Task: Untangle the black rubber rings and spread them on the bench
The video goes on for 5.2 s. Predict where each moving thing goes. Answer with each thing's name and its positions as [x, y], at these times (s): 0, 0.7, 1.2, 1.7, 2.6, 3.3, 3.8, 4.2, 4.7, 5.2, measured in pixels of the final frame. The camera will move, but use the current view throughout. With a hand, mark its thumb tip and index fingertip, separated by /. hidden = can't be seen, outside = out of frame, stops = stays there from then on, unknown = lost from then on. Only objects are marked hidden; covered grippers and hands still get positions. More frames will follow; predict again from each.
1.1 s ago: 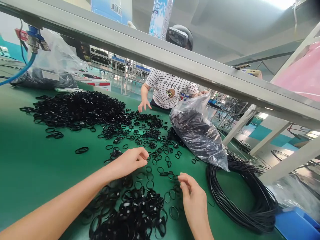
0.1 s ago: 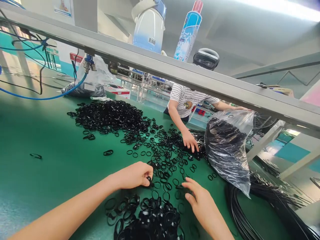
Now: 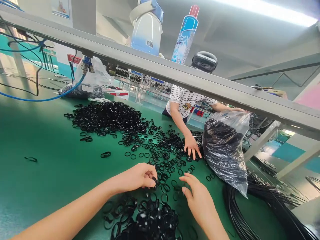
black rubber ring: hidden [189, 181] [185, 182] [188, 180] [182, 184] [198, 181] [186, 183] [191, 183] [195, 182] [189, 186]
left hand: [156, 185]/[157, 184] [165, 175]/[168, 176] [178, 179]/[178, 178] [176, 170]/[173, 175] [178, 175]/[176, 178] [176, 177]/[174, 182] [176, 176]/[174, 178] [172, 167]/[173, 166] [163, 163]/[167, 163] [158, 165]/[163, 162]
right hand: [187, 188]/[180, 180] [188, 181]/[184, 176] [184, 182]/[182, 176] [190, 177]/[185, 173] [181, 181]/[180, 181] [195, 176]/[195, 175] [184, 179]/[183, 181] [188, 179]/[187, 177] [197, 185]/[192, 174] [188, 185]/[183, 186]

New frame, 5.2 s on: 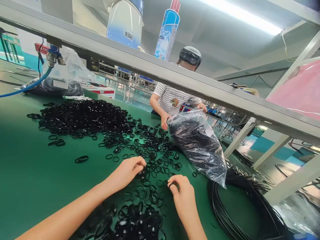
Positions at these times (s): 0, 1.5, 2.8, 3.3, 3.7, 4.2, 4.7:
black rubber ring: [174, 186] [167, 188] hidden hidden hidden hidden hidden
left hand: [141, 167]/[147, 164] [157, 180]/[158, 184] [147, 166]/[146, 169] [137, 178]/[141, 169] [148, 169]/[153, 169] [118, 192]/[120, 187] [145, 177]/[149, 177]
right hand: [172, 185]/[168, 187] [165, 183]/[164, 182] [178, 181]/[176, 182] outside/[172, 207] [167, 183]/[162, 174] [150, 209]/[143, 204] [170, 197]/[158, 195]

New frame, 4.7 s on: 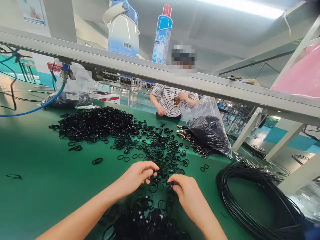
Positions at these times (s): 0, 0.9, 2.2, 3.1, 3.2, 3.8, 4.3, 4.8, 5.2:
tangled clump of black rubber rings: hidden [165, 187] [169, 173] [163, 178] [163, 180] [166, 175] [168, 179] stops
left hand: [155, 172]/[158, 172] [156, 170]/[160, 166] [170, 168]/[171, 172] [168, 162]/[173, 174] [170, 165]/[175, 175] [168, 164]/[166, 177] [173, 172]/[169, 183] [170, 170]/[165, 180] [174, 172]/[167, 182]
right hand: [179, 188]/[167, 187] [169, 191]/[162, 185] [181, 172]/[180, 166] [172, 177]/[166, 170] [171, 179]/[164, 172] [178, 173]/[175, 173] [174, 174]/[170, 173] [177, 174]/[173, 175] [175, 171]/[175, 175]

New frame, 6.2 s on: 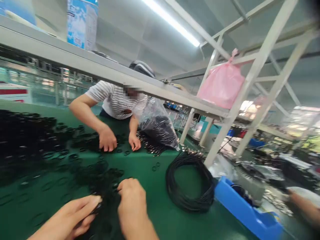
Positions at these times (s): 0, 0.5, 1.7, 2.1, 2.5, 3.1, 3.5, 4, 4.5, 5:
tangled clump of black rubber rings: [97, 205] [100, 205] [104, 200] [82, 199] [104, 203] [100, 205] [71, 194] [87, 205] [95, 203] [76, 203]
left hand: [108, 197]/[99, 212] [107, 200]/[110, 199] [106, 195]/[106, 198] [93, 188]/[91, 193] [109, 199]/[113, 193] [108, 195]/[106, 203] [87, 184]/[87, 186] [100, 189]/[94, 199] [105, 192]/[107, 195] [95, 186]/[94, 192]
right hand: [133, 192]/[123, 192] [107, 204]/[102, 206] [110, 197]/[110, 194] [121, 189]/[118, 190] [115, 193]/[114, 191] [108, 199]/[106, 203] [115, 193]/[114, 201] [120, 190]/[120, 199] [120, 189]/[115, 188] [119, 191]/[116, 198]

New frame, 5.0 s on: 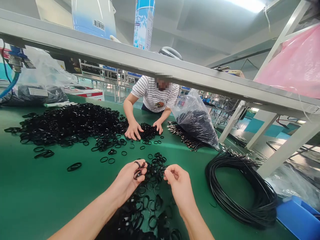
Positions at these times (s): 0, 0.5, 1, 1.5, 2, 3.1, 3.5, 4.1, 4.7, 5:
tangled clump of black rubber rings: [138, 171] [152, 172] [153, 175] [148, 175] hidden hidden hidden hidden hidden hidden
left hand: [149, 162]/[149, 166] [154, 169]/[155, 172] [157, 173]/[157, 168] [148, 164]/[152, 163] [144, 173]/[151, 160] [144, 166]/[143, 172] [146, 168]/[152, 165] [150, 168]/[151, 168] [158, 190]/[163, 196] [161, 180]/[162, 181]
right hand: [166, 171]/[164, 175] [162, 171]/[160, 178] [162, 174]/[159, 179] [167, 174]/[161, 171] [171, 174]/[170, 168] [171, 179]/[164, 173] [163, 229]/[162, 218] [173, 184]/[165, 173] [175, 225]/[170, 219] [163, 187]/[163, 187]

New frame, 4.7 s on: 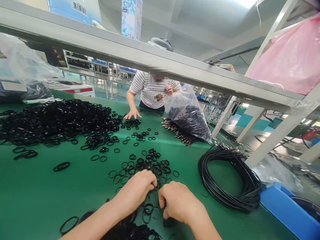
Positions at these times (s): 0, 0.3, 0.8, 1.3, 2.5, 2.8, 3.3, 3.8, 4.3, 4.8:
small knot of black rubber rings: hidden [155, 177] [142, 166] hidden hidden hidden hidden hidden hidden hidden
small knot of black rubber rings: hidden hidden hidden hidden [147, 173] [140, 169] hidden hidden hidden hidden
left hand: [152, 186]/[156, 191] [154, 176]/[155, 177] [142, 163]/[144, 165] [134, 165]/[143, 153] [146, 176]/[150, 169] [138, 170]/[143, 170] [125, 200]/[138, 172] [136, 164]/[146, 155] [129, 174]/[139, 176] [139, 179]/[141, 181]
right hand: [168, 218]/[163, 212] [156, 183]/[156, 182] [161, 172]/[157, 173] [165, 178]/[157, 177] [152, 175]/[150, 177] [165, 166]/[162, 171] [163, 207]/[159, 187] [158, 172]/[151, 167] [158, 182]/[147, 179] [140, 187]/[138, 180]

